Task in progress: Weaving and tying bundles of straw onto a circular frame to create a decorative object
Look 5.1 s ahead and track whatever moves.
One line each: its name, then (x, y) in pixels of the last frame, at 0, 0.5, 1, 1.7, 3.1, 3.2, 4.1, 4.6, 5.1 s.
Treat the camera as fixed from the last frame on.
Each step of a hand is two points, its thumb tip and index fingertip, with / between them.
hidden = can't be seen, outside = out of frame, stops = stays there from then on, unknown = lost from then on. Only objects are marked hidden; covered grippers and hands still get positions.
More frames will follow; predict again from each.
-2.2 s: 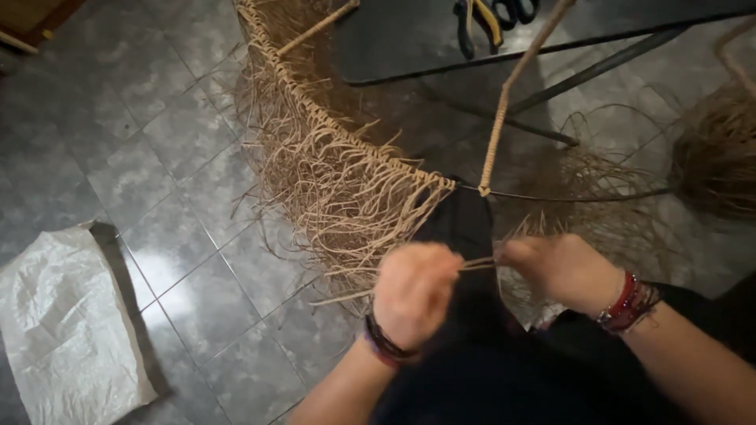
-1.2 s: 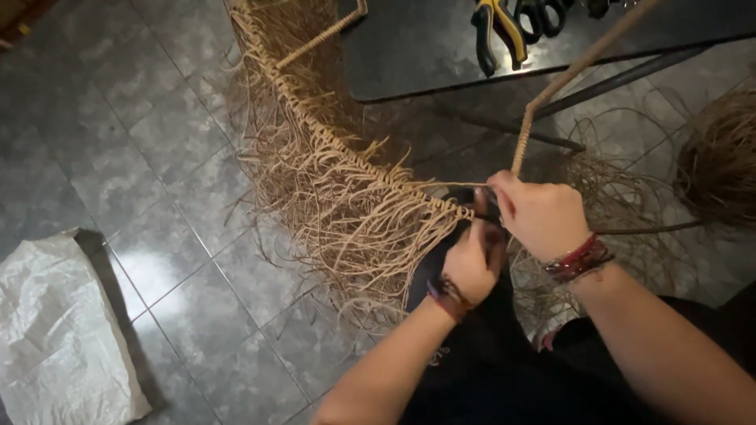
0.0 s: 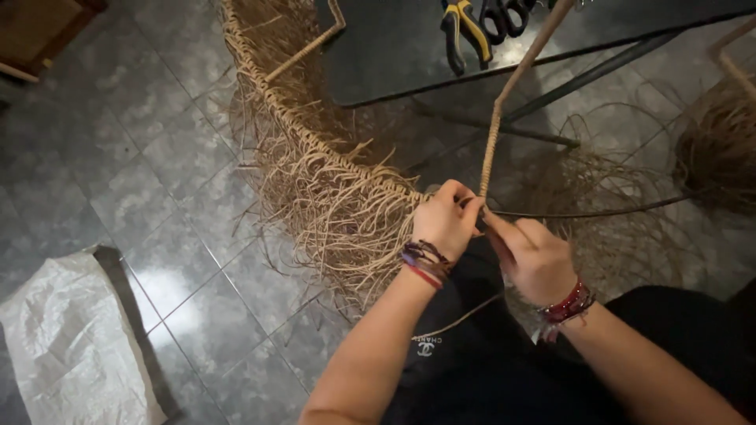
tan straw strand: (472, 312) (471, 238) (471, 234) (469, 235) (458, 236) (458, 234) (456, 234) (454, 242) (450, 238)
left hand: (479, 201)/(469, 197) (475, 241)/(469, 239) (469, 268)/(476, 259) (492, 282)/(498, 308) (455, 262)/(449, 250) (460, 242)/(458, 236) (449, 246)/(452, 242) (434, 275)/(437, 269) (445, 262)/(438, 239)
right hand: (491, 230)/(487, 215) (478, 245)/(476, 250) (476, 237)/(475, 231) (478, 231)/(471, 234) (471, 237)/(466, 247) (469, 235)/(464, 246) (467, 239)/(462, 248) (469, 239)/(463, 252) (462, 236)/(457, 253)

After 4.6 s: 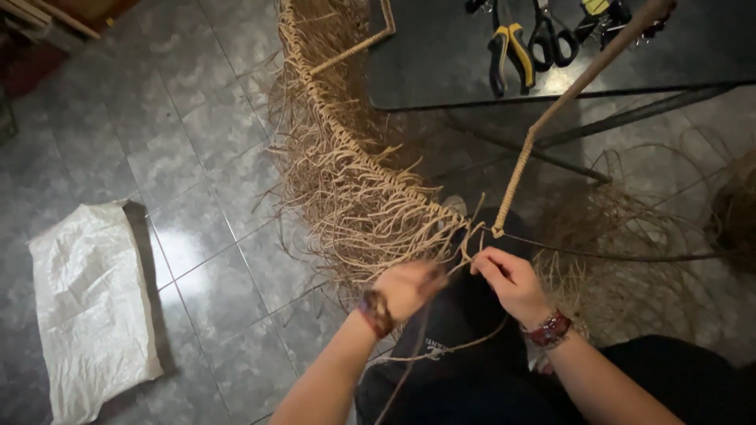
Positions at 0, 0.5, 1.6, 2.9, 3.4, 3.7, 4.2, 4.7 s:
tan straw strand: (465, 257) (462, 252) (471, 230) hidden hidden hidden hidden hidden
tan straw strand: hidden hidden hidden hidden hidden hidden (607, 306) (691, 362)
left hand: (440, 285)/(444, 280) (453, 275)/(449, 251) (461, 169)/(464, 175) (465, 277)/(482, 272) (626, 308)/(638, 307) (625, 303)/(628, 301) (595, 306)/(582, 335) (701, 339)/(691, 357)
right hand: (480, 257)/(473, 268) (474, 253)/(466, 269) (479, 277)/(469, 289) (497, 249)/(495, 225) (625, 318)/(631, 305) (598, 316)/(592, 318) (625, 299)/(613, 301) (713, 377)/(679, 350)

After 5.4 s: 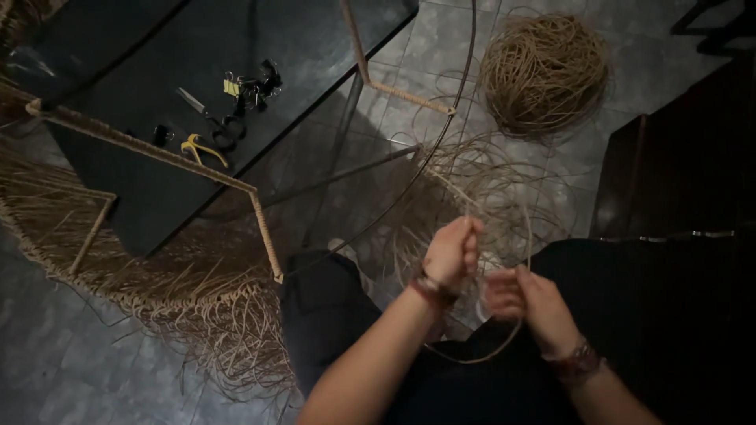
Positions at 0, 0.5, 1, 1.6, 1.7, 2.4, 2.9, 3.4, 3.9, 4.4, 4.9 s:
tan straw strand: (510, 339) (444, 257) (513, 270) (512, 246) (514, 246) (481, 276) (475, 269) (478, 268) (495, 228) (523, 309) (503, 350)
left hand: (473, 226)/(480, 237) (490, 273)/(496, 264) (513, 225)/(512, 235) (511, 275)/(516, 262) (519, 243)/(527, 241) (485, 274)/(470, 267) (482, 257)/(490, 262) (476, 270)/(484, 281) (459, 273)/(469, 289) (493, 267)/(501, 242) (453, 240)/(458, 234)
right hand: (517, 265)/(492, 280) (524, 217)/(505, 247) (514, 269)/(500, 298) (534, 230)/(519, 254) (522, 260)/(520, 285) (493, 238)/(479, 244) (498, 247)/(485, 241) (483, 242)/(483, 235) (514, 207)/(513, 213) (497, 254)/(511, 285) (546, 240)/(521, 258)

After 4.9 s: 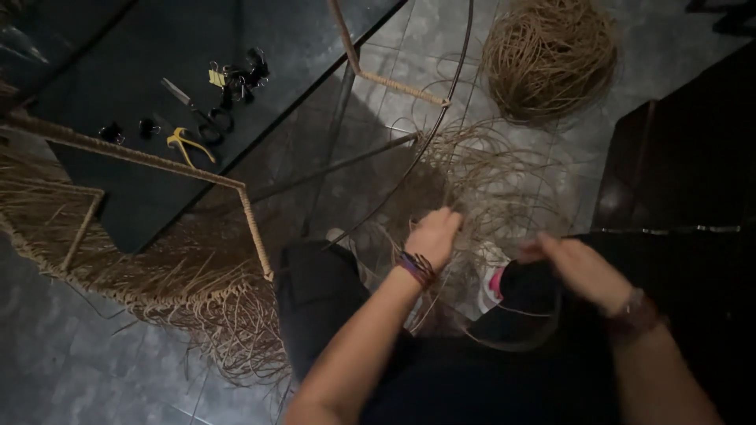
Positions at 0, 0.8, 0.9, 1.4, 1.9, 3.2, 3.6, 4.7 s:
tan straw strand: (496, 345) (474, 263) (454, 242) (415, 277) (383, 295) (391, 333) (380, 325) (362, 340)
left hand: (448, 232)/(453, 227) (457, 299)/(480, 283) (432, 268)/(444, 242) (409, 279)/(451, 272) (382, 302)/(410, 323) (384, 354)/(371, 317) (372, 363)/(329, 304) (367, 353)/(345, 315)
right hand: (541, 235)/(516, 252) (470, 231)/(461, 249) (461, 256)/(457, 278) (423, 304)/(428, 332) (395, 344)/(418, 365) (407, 330)/(408, 327) (399, 320)/(401, 317) (377, 324)/(389, 319)

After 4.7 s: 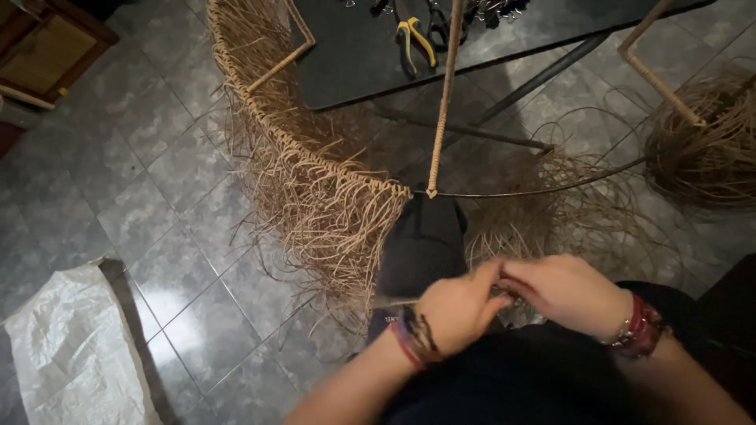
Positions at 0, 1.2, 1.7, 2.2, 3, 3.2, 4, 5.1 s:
tan straw strand: (490, 293) (435, 214) (441, 247) (440, 221) (427, 226) (433, 233) (436, 234) (422, 235)
left hand: (502, 305)/(494, 262) (448, 237)/(429, 203) (437, 220)/(434, 222) (431, 210)/(436, 212) (428, 259)/(432, 259) (425, 259)/(435, 260) (443, 260)/(453, 274) (428, 282)/(421, 290)
right hand: (507, 287)/(518, 289) (427, 170)/(422, 166) (423, 206)/(424, 169) (438, 244)/(445, 234) (434, 220)/(429, 225) (432, 219)/(432, 217) (443, 219)/(435, 225) (419, 217)/(413, 223)

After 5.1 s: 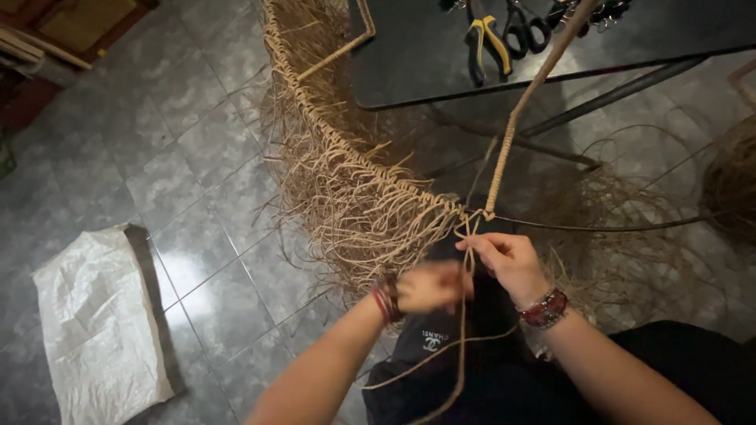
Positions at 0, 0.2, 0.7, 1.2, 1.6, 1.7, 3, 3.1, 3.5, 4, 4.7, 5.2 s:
tan straw strand: (467, 254) (466, 252) (463, 244) (460, 244) (472, 227) (473, 225) (458, 233) (455, 232) (504, 296) (503, 312) hidden hidden
left hand: (466, 303)/(457, 310) (464, 298)/(456, 287) (467, 283)/(453, 301) (454, 284)/(451, 277) (423, 188)/(434, 221) (423, 175)/(433, 211) (445, 276)/(446, 309) (436, 276)/(439, 310) (374, 289)/(380, 302) (396, 342)/(388, 349) (460, 256)/(450, 263) (604, 279)/(603, 273)
right hand: (468, 236)/(461, 242) (465, 233)/(459, 237) (471, 244)/(459, 246) (468, 240)/(453, 249) (483, 249)/(476, 244) (483, 246)/(473, 250) (458, 310)/(456, 295) (465, 298)/(468, 294) (477, 217)/(480, 209) (489, 238)/(493, 225) (533, 299)/(525, 277) (564, 282)/(563, 277)

